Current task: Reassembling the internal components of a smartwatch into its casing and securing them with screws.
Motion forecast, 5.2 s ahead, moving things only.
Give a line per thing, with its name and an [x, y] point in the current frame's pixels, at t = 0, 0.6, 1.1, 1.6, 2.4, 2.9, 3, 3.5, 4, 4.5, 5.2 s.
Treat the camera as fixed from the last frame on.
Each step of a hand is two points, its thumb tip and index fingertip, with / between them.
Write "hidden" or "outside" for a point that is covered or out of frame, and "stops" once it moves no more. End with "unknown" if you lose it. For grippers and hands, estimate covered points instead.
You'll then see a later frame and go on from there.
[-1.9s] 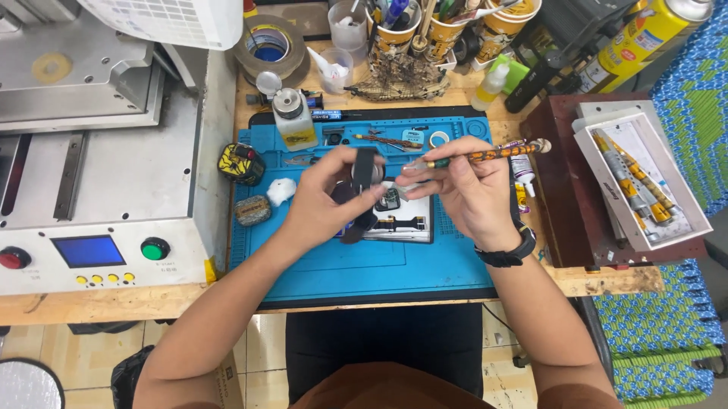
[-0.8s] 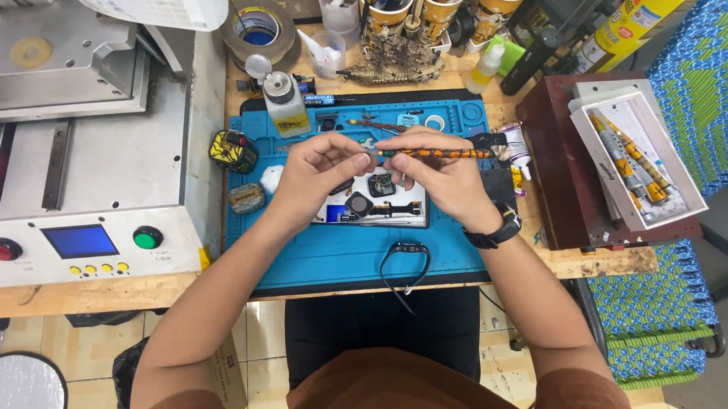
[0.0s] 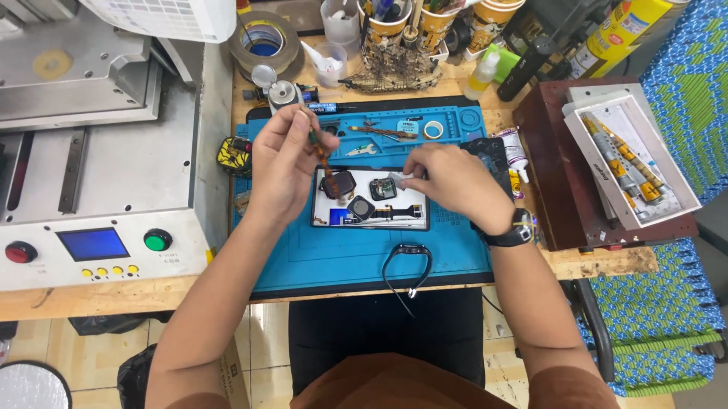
orange patterned craft knife: [320, 151] [348, 172] [338, 158] [350, 176] [373, 170] [360, 178] hidden hidden hidden hidden hidden
small gray rectangular watch component: [398, 180] [400, 170] [387, 146] [394, 147] [391, 155] [382, 173] stops
left hand: [302, 116]/[311, 116] [364, 154]/[371, 150] [350, 151]/[360, 131] [361, 165]/[365, 143] [385, 177]/[382, 147] [384, 183]/[379, 163] [384, 185]/[377, 165] [382, 179]/[373, 172] stops
right hand: [410, 181]/[409, 174] [410, 182]/[413, 178] [394, 149]/[393, 144] [406, 139]/[402, 136] [399, 157]/[400, 134] [390, 171]/[382, 156] stops

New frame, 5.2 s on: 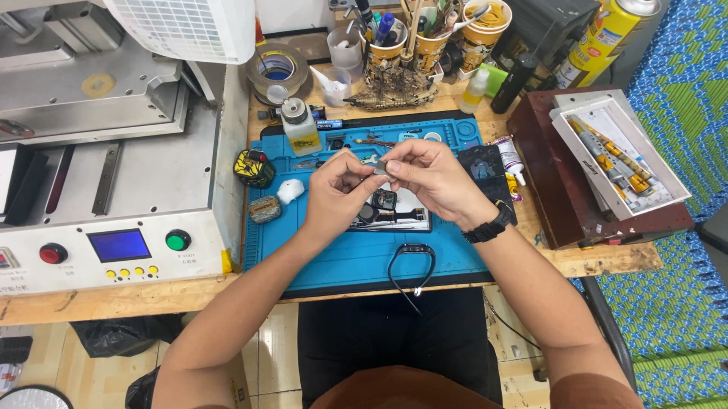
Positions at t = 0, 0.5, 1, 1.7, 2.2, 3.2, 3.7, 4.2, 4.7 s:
orange patterned craft knife: hidden [362, 176] hidden hidden hidden [355, 189] [343, 169] [333, 165] [327, 158]
left hand: [383, 175]/[374, 172] [382, 179]/[375, 166] [381, 176]/[377, 159] [378, 175]/[377, 167] [379, 175]/[378, 169] [353, 148]/[369, 155] [378, 168]/[370, 152] [371, 161]/[367, 150] [367, 159]/[361, 142]
right hand: [388, 165]/[381, 158] [389, 164]/[381, 156] [389, 161]/[383, 150] [388, 162]/[381, 157] [389, 164]/[382, 158] [392, 152]/[386, 142] [379, 169]/[372, 159] [387, 166]/[368, 155] [390, 164]/[364, 153]

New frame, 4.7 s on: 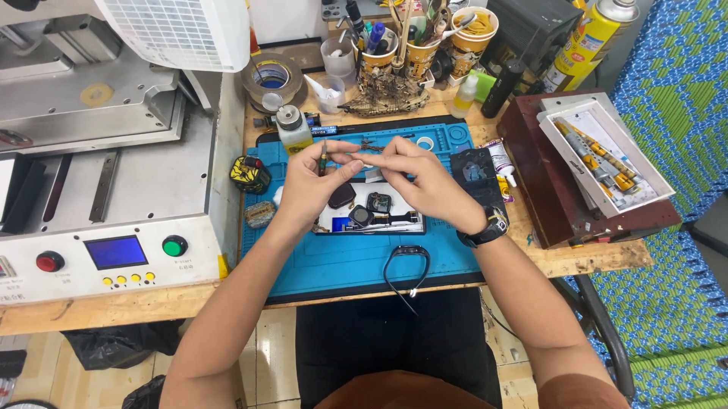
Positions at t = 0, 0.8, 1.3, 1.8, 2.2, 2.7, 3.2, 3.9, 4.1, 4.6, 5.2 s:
orange patterned craft knife: [323, 161] [193, 373] [265, 299] [346, 215] [360, 187] [359, 206] hidden hidden hidden [372, 178] [361, 187]
small gray rectangular watch component: hidden [424, 130] [435, 120] [444, 119] [382, 158] [379, 169] [377, 170] [378, 171] [379, 170] [400, 141] [379, 167]
left hand: [362, 162]/[356, 145] [219, 358]/[232, 372] [190, 392]/[208, 381] [348, 220]/[357, 202] [368, 164]/[374, 151] [377, 176]/[380, 160] [376, 176]/[378, 168] [378, 178]/[378, 169] [376, 177]/[376, 169] [382, 182]/[384, 162] [379, 185]/[379, 161]
right hand: [385, 166]/[359, 156] [429, 128]/[423, 131] [441, 118]/[438, 120] [448, 116]/[446, 110] [386, 155]/[380, 131] [379, 162]/[371, 152] [378, 165]/[370, 154] [380, 167]/[373, 158] [381, 167]/[374, 160] [403, 137]/[398, 126] [382, 161]/[374, 150]

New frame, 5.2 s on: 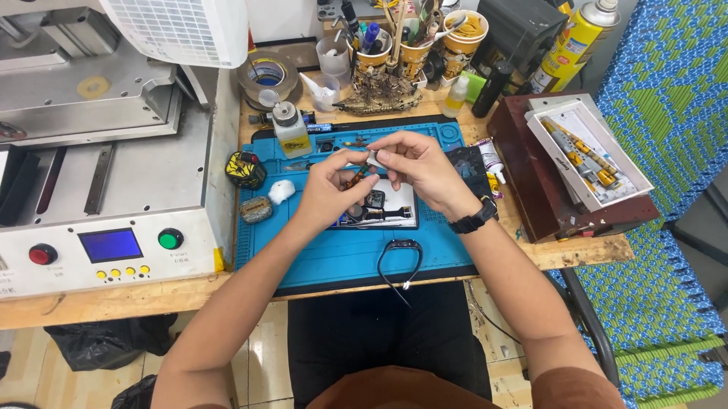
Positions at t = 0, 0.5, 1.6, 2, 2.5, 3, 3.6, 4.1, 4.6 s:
orange patterned craft knife: [356, 178] hidden hidden hidden [363, 174] [355, 196] hidden hidden [337, 199]
small gray rectangular watch component: [374, 159] [372, 162] [371, 161] [370, 159] [389, 135] [373, 155] [371, 161] [373, 156] [394, 179]
left hand: [374, 177]/[374, 153] [369, 169]/[367, 164] [372, 171]/[370, 159] [371, 169]/[370, 161] [378, 176]/[377, 159] [369, 165]/[375, 157] [371, 170]/[370, 168] [369, 167]/[368, 164] [354, 151]/[359, 147]
right hand: [377, 153]/[369, 143] [377, 156]/[369, 147] [375, 157]/[368, 148] [375, 156]/[368, 146] [396, 132]/[390, 126] [378, 149]/[371, 144] [375, 156]/[374, 153] [377, 147]/[376, 146] [391, 176]/[391, 175]

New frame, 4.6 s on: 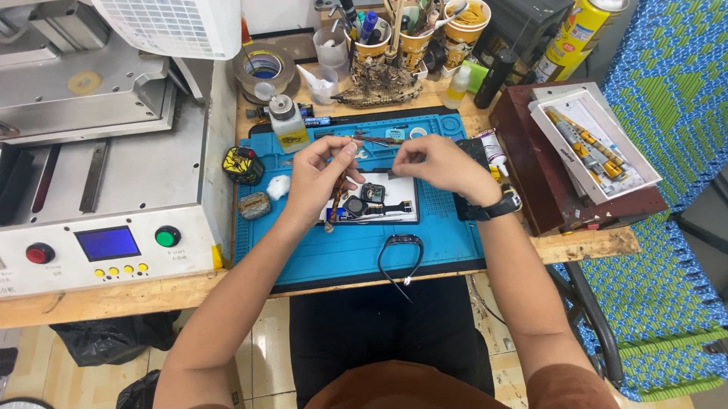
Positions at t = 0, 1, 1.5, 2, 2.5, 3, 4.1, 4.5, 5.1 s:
black wristwatch with strap: [402, 240] [402, 240] [405, 237] [403, 210] [379, 181] [381, 173] [370, 160] [368, 155] [366, 155]
orange patterned craft knife: [337, 195] [376, 143] [419, 143] [427, 148] [434, 156] [430, 159] [464, 119] [447, 130] [446, 137]
left hand: [353, 145]/[359, 142] [357, 148]/[350, 134] [403, 245]/[407, 225] [393, 217]/[409, 224] [383, 182]/[390, 164] [375, 183]/[375, 139] [388, 198]/[356, 116] [383, 184]/[352, 114] [382, 182]/[353, 115]
right hand: [392, 171]/[392, 170] [382, 150]/[371, 138] [412, 113]/[400, 108] [418, 108]/[405, 103] [426, 107]/[412, 102] [416, 117]/[402, 107] [428, 121]/[405, 122] [395, 136]/[394, 134] [393, 144]/[389, 140]

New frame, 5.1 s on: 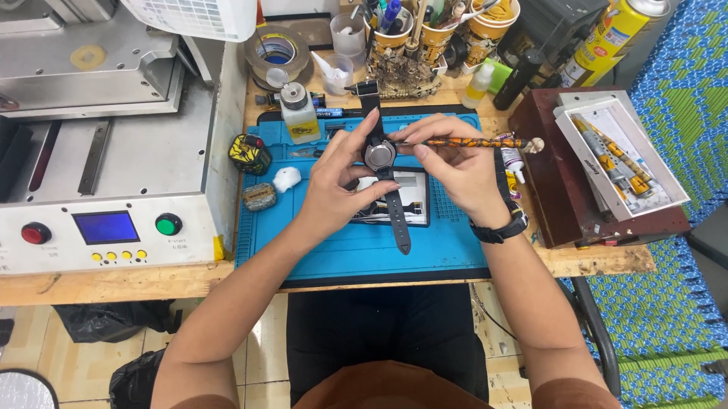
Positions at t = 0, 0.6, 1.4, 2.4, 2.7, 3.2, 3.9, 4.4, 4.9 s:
orange patterned craft knife: [469, 142] [470, 140] [469, 131] [480, 130] [478, 135] [462, 147] [453, 155] [444, 174] [436, 175]
left hand: [395, 184]/[370, 112] [398, 184]/[373, 109] [402, 194]/[374, 107] [398, 197]/[380, 104] [395, 183]/[380, 102] [383, 173]/[368, 107] [379, 180]/[353, 114] [377, 180]/[353, 120] [373, 178]/[351, 119]
right hand: [411, 145]/[407, 141] [410, 146]/[406, 140] [412, 143]/[408, 137] [416, 144]/[415, 137] [412, 144]/[412, 138] [401, 150]/[400, 142] [395, 157]/[394, 147] [388, 165]/[390, 156] [383, 164]/[382, 156]

